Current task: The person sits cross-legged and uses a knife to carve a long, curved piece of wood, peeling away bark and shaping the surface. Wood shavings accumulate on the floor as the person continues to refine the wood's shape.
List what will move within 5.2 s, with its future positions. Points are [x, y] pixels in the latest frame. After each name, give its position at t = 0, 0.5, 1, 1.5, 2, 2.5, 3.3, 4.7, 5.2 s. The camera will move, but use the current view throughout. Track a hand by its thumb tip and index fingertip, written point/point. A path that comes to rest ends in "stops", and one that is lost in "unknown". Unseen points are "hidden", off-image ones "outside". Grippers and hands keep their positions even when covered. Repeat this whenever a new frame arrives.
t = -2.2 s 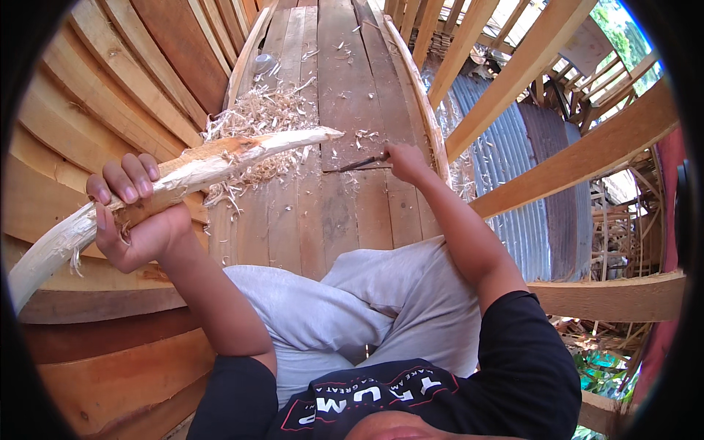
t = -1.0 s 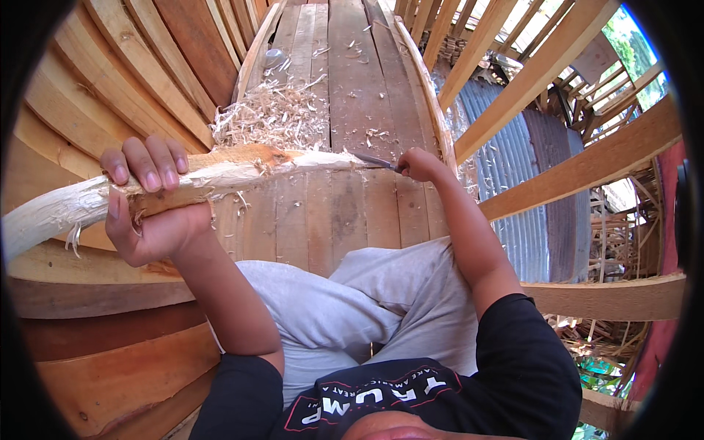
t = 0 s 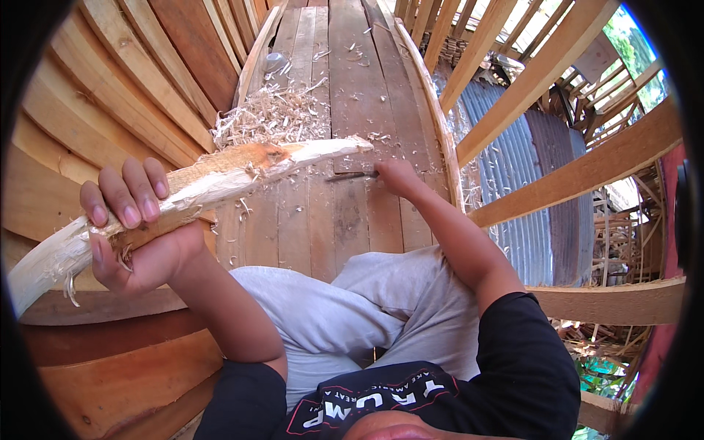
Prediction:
long curved wooden stick: [187, 189] [182, 193] [182, 193] [187, 176] [198, 165] [212, 162] [210, 160] [208, 159] [193, 162]
knife: [359, 175] [387, 138] [394, 162] [394, 168] [423, 147] [419, 140] [426, 140] [417, 131] [417, 131]
left hand: [93, 251]/[102, 220] [91, 254]/[99, 224] [107, 218]/[115, 195] [173, 167]/[178, 156] [200, 154]/[203, 147] [204, 160]/[204, 148] [203, 153]/[205, 146] [196, 151]/[200, 144] [185, 151]/[191, 146]
right hand: [382, 177]/[381, 173] [402, 156]/[405, 157] [374, 180]/[382, 187] [386, 168]/[391, 165] [414, 165]/[418, 158] [391, 157]/[389, 140] [406, 149]/[408, 132] [377, 170]/[375, 166] [388, 147]/[384, 144]

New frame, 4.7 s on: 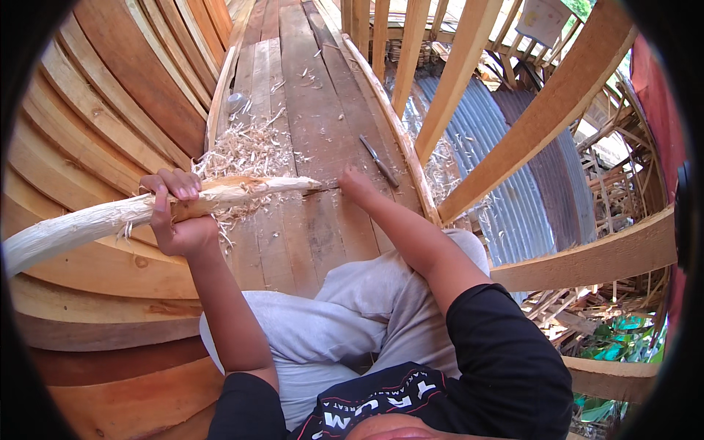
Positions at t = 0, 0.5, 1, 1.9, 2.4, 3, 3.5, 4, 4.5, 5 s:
long curved wooden stick: [169, 202] [160, 207] [164, 206] [182, 181] [155, 197] [121, 234] [123, 249] [122, 259] [120, 268] [121, 268]
knife: [380, 163] [380, 163] [380, 163] [380, 163] [366, 147] [345, 150] [360, 187] [348, 202] [302, 248] [351, 213]
left hand: [158, 198]/[162, 192] [152, 199]/[157, 195] [158, 190]/[164, 189] [147, 184]/[157, 177] [164, 175]/[169, 176] [122, 219]/[128, 211] [99, 240]/[104, 226] [87, 255]/[94, 241] [77, 277]/[81, 259] [76, 276]/[82, 265]
right hand: [346, 185]/[344, 181] [350, 161]/[345, 159] [367, 138]/[365, 127] [361, 95]/[361, 92] [375, 169]/[382, 159] [347, 167]/[350, 165] [350, 186]/[362, 182] [333, 224]/[337, 218] [308, 240]/[311, 233] [336, 235]/[342, 231]

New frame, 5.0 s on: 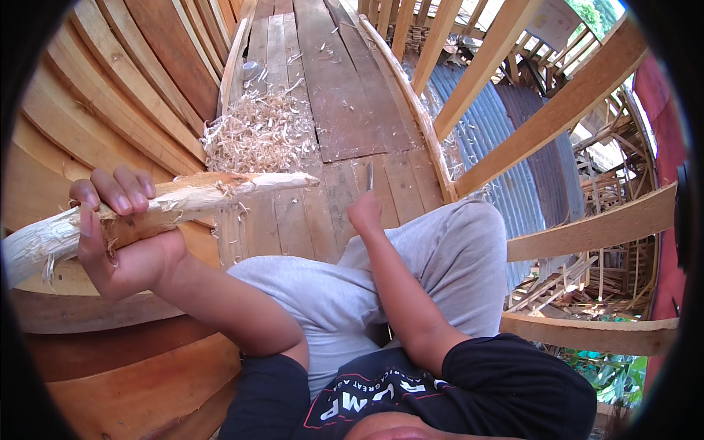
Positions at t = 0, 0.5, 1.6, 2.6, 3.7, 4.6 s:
long curved wooden stick: [152, 209] [153, 207] [152, 215] [143, 164] [226, 130] [243, 133]
knife: [370, 184] [320, 189] [331, 142] [355, 155] [377, 95] [383, 103]
left hand: [85, 219]/[95, 206] [84, 219]/[93, 206] [74, 246]/[85, 223] [162, 147]/[165, 140] [240, 124]/[222, 98] [285, 133]/[264, 126]
right hand: [353, 205]/[359, 201] [314, 201]/[315, 203] [363, 154]/[355, 151] [386, 162]/[380, 159] [335, 154]/[338, 155] [340, 140]/[342, 163]

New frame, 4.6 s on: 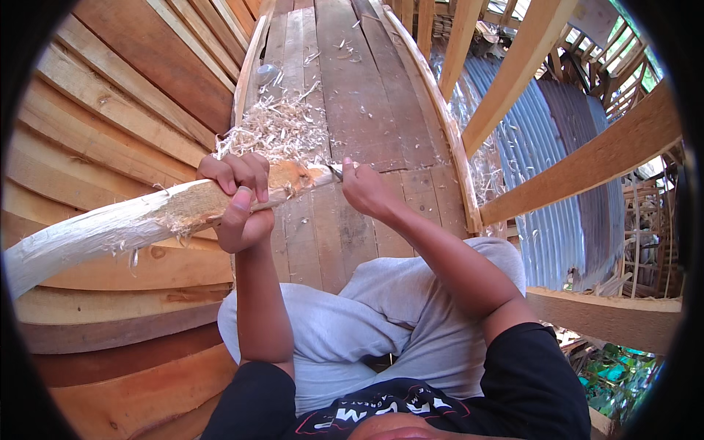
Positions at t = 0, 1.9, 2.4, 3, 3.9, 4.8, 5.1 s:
long curved wooden stick: [198, 202] [178, 204] [179, 211] [192, 205] [183, 205] stops
knife: [333, 172] [315, 172] [294, 170] [327, 170] [316, 170] [325, 167] [322, 166]
left hand: [241, 197]/[223, 187] [202, 187]/[196, 188] [221, 192]/[209, 189] [230, 187]/[216, 184] [228, 190]/[212, 186] [220, 190]/[207, 186] [221, 192]/[207, 188]

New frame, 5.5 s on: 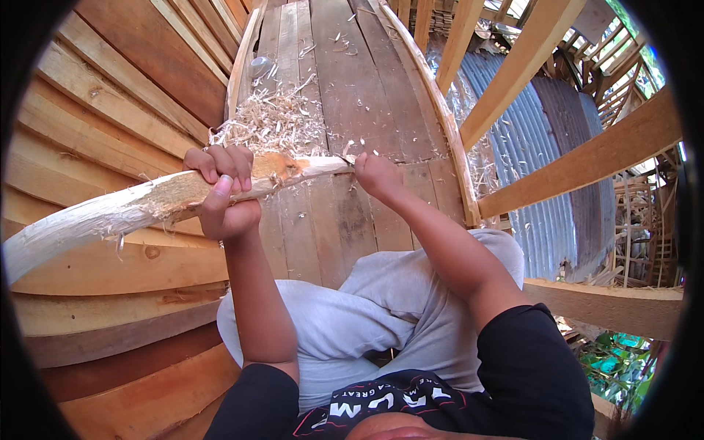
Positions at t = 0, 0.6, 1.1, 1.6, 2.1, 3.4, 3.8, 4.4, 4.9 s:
long curved wooden stick: [187, 194] [185, 193] [186, 188] [184, 188] [156, 206] [188, 190] [174, 192] [166, 193] [160, 179]
knife: [345, 161] [344, 158] [361, 140] [339, 152] [397, 125] [343, 171] [326, 163] [294, 163] [312, 162]
left hand: [226, 185]/[209, 178] [216, 190]/[203, 182] [218, 182]/[206, 175] [219, 184]/[204, 176] [163, 204]/[155, 197] [230, 187]/[209, 174] [218, 181]/[202, 172] [214, 186]/[197, 174] [192, 164]/[178, 144]
right hand: [360, 155]/[364, 175] [361, 149]/[375, 165] [368, 151]/[371, 167] [349, 157]/[367, 177] [400, 124]/[395, 143] [354, 161]/[360, 180] [352, 163]/[357, 180] [330, 162]/[339, 182] [334, 157]/[348, 179]

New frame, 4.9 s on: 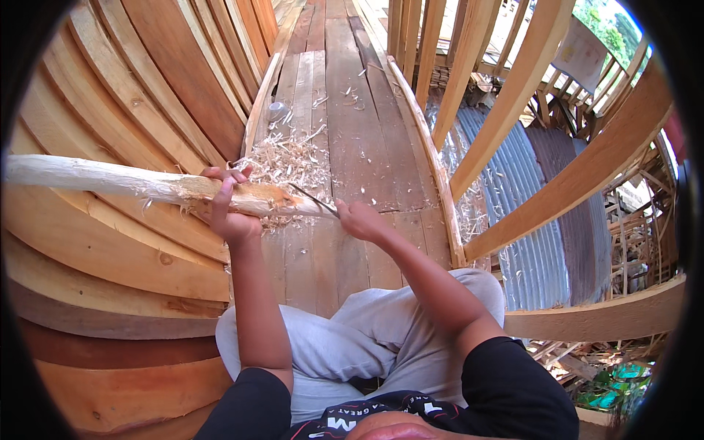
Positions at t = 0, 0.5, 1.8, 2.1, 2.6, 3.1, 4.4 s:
long curved wooden stick: [196, 190] [204, 192] [234, 203] [230, 199] [228, 203] [231, 201] [234, 201]
knife: [319, 202] [333, 191] [323, 189] [337, 196] [317, 194] [343, 196] [346, 196]
left hand: [225, 184]/[215, 166] [236, 174]/[242, 176] [253, 181]/[257, 190] [244, 179]/[250, 189] [244, 182]/[249, 192] [247, 182]/[251, 190] [253, 184]/[252, 189]
right hand: [338, 200]/[349, 221] [347, 195]/[350, 219] [343, 192]/[345, 209] [351, 196]/[351, 211] [344, 196]/[343, 213] [355, 196]/[358, 211] [356, 194]/[356, 210]

